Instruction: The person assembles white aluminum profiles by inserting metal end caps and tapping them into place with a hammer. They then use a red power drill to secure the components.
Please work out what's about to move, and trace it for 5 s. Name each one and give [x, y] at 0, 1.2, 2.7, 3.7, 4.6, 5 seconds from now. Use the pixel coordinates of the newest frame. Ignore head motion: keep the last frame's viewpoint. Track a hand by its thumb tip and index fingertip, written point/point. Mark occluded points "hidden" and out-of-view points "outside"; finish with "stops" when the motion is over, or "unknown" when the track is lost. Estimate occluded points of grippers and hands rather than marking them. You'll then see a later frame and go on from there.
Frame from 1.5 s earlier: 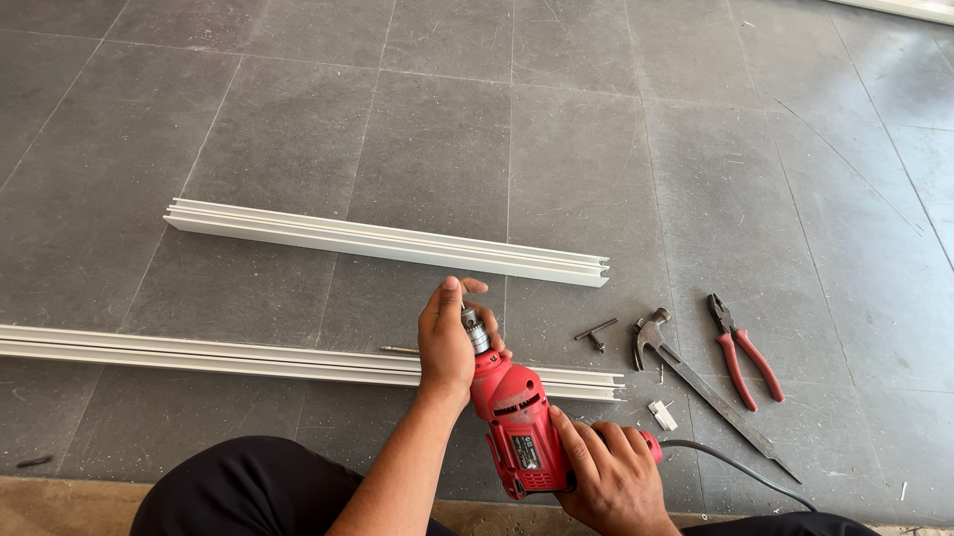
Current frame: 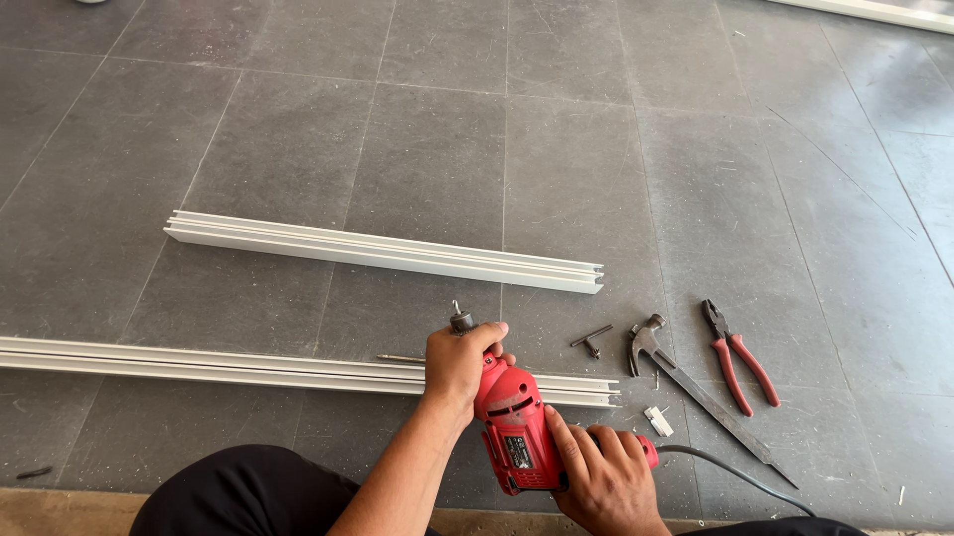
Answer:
red power drill: [513, 417] [517, 415] [525, 414] [525, 413] [542, 442] [542, 439]
short drill bit: [456, 307] hidden hidden [488, 302] [526, 367] [531, 365]
left hand: [500, 328]/[496, 342] [465, 299]/[486, 307] [510, 311]/[507, 298] [518, 320]/[508, 302] [562, 383]/[552, 377] [559, 382]/[554, 373]
right hand: [572, 470]/[554, 406] [562, 461]/[562, 403] [550, 470]/[565, 399] [557, 463]/[568, 401] [526, 399]/[517, 358] [521, 389]/[518, 366]

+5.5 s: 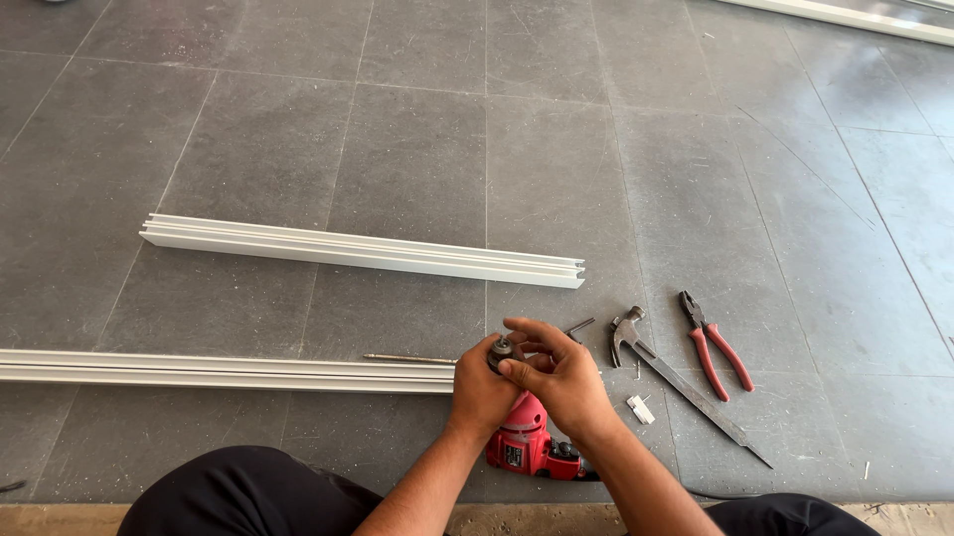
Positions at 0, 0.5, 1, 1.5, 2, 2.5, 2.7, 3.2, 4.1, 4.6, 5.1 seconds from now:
red power drill: [522, 429] [537, 421] [537, 437] [548, 435] [548, 445] [552, 445] [555, 436] [552, 437] [553, 435] stops
short drill bit: [502, 344] [526, 327] [523, 341] [538, 343] [535, 343] [537, 343] [534, 344] [534, 343] [531, 339] stops
left hand: [532, 364]/[522, 362] [540, 362]/[526, 341] [546, 394]/[511, 325] [560, 398]/[519, 317] [548, 397]/[524, 344] [548, 393]/[542, 377] [552, 393]/[540, 375] [549, 393]/[522, 349] [551, 393]/[517, 342] stops
right hand: [503, 369]/[504, 332] [530, 356]/[526, 329] [514, 372]/[532, 341] [532, 373]/[553, 328] [524, 374]/[548, 345] [525, 375]/[543, 344] [530, 375]/[539, 331] [527, 378]/[541, 339] [528, 369]/[532, 337] [532, 367]/[533, 337] [539, 341]/[528, 332]

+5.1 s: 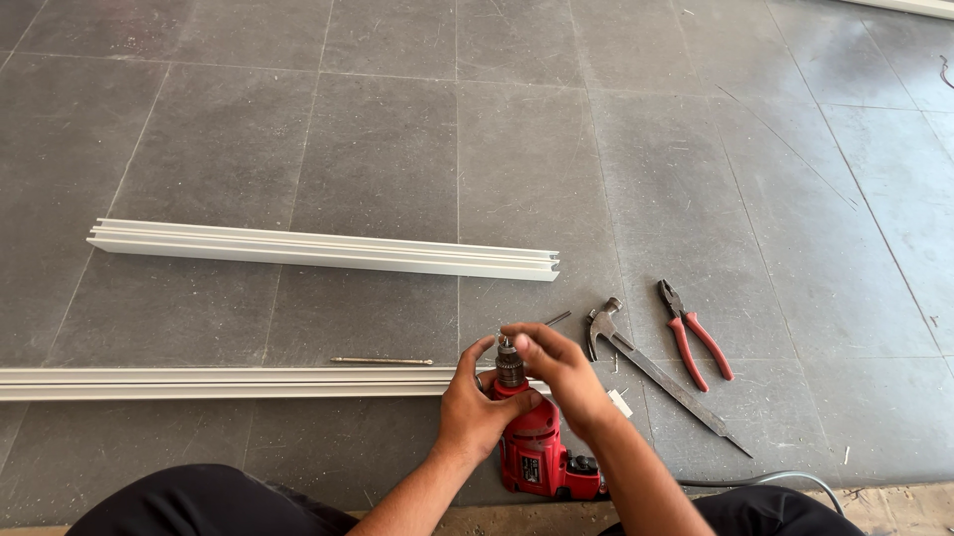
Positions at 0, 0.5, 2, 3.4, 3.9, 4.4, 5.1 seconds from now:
red power drill: [531, 433] [529, 434] [526, 433] [499, 461] [483, 493] stops
short drill bit: [505, 339] [505, 339] [493, 325] [472, 318] [446, 370] [455, 367] [457, 368]
left hand: [537, 395]/[489, 342] [537, 395]/[490, 344] [531, 392]/[487, 346] [464, 330]/[482, 349] [437, 365]/[458, 379] [444, 366]/[461, 379] [445, 369]/[463, 382]
right hand: [516, 345]/[505, 334] [507, 329]/[500, 336] [514, 318]/[508, 316] [479, 384]/[472, 372] [461, 419]/[454, 405] [463, 418]/[474, 392] [461, 414]/[473, 386]

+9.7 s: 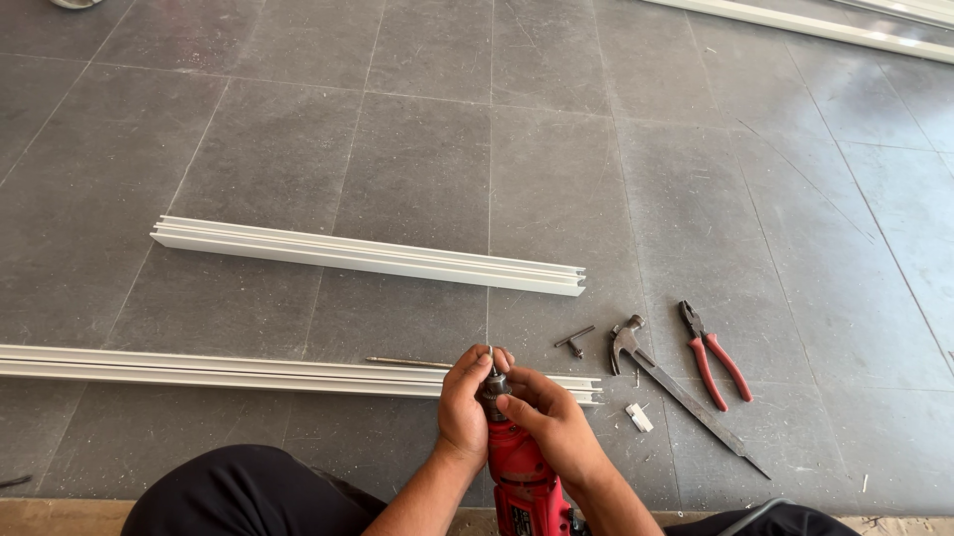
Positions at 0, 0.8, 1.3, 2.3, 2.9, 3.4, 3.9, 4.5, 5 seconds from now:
red power drill: [519, 471] [517, 472] [517, 472] [544, 448] [543, 453] [542, 450] [539, 451] stops
T-shaped metal chuck key: [574, 339] [574, 339] [574, 339] [574, 339] [574, 339] [591, 327] [573, 349] [559, 347] [552, 351]
short drill bit: [492, 359] [491, 360] [490, 360] [528, 334] [524, 328] [525, 329] [523, 327] [522, 328] [513, 334]
left hand: [483, 359]/[499, 371] [482, 362]/[498, 373] [482, 362]/[497, 372] [508, 367]/[548, 371] [523, 369]/[520, 353] [523, 364]/[536, 358] [520, 358]/[533, 353] [530, 368]/[530, 355] [526, 380]/[518, 356]
right hand: [498, 403]/[500, 377] [500, 399]/[498, 376] [495, 402]/[498, 376] [520, 369]/[529, 354] [544, 349]/[545, 345] [580, 346]/[580, 328] [554, 361]/[553, 349] [558, 357]/[544, 349] [528, 353]/[530, 357]

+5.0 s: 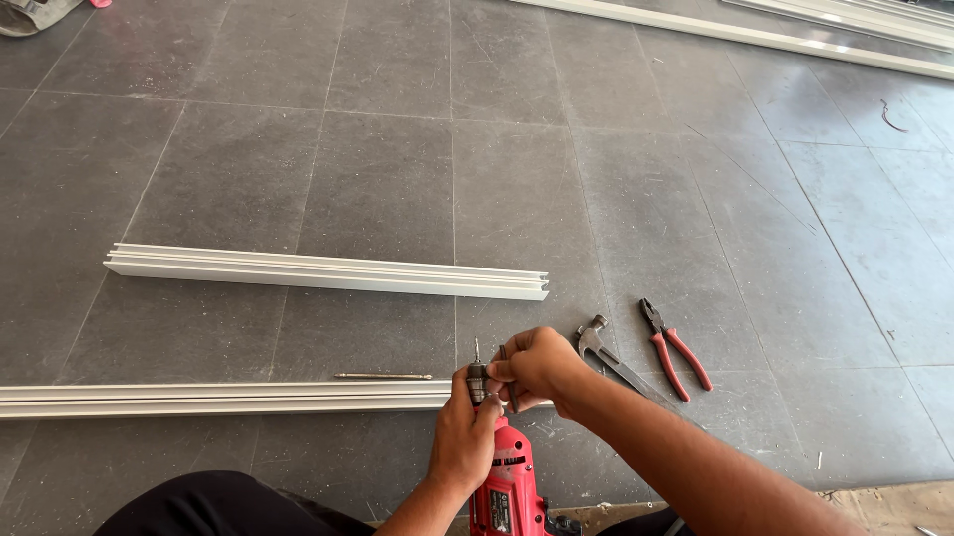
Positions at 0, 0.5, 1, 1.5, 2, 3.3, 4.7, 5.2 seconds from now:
red power drill: [507, 471] [511, 463] [514, 472] [510, 471] [518, 479] [512, 495] [513, 507] [515, 507]
T-shaped metal chuck key: [501, 368] [529, 347] [521, 378] [515, 377] hidden [523, 403] stops
short drill bit: [477, 350] [484, 346] [503, 354] [505, 356] [520, 367] [504, 372] stops
left hand: [492, 394]/[483, 371] [499, 376]/[486, 376] [486, 380]/[511, 371] [488, 381]/[510, 372] [499, 390]/[527, 387] [493, 394]/[517, 395] [489, 393]/[511, 383] [491, 393]/[506, 382]
right hand: [492, 367]/[494, 371] [529, 359]/[537, 354] [525, 384]/[529, 377] [534, 389]/[521, 383] [514, 402]/[511, 388] [532, 401]/[530, 396] [528, 404]/[525, 395] [527, 402]/[521, 396]

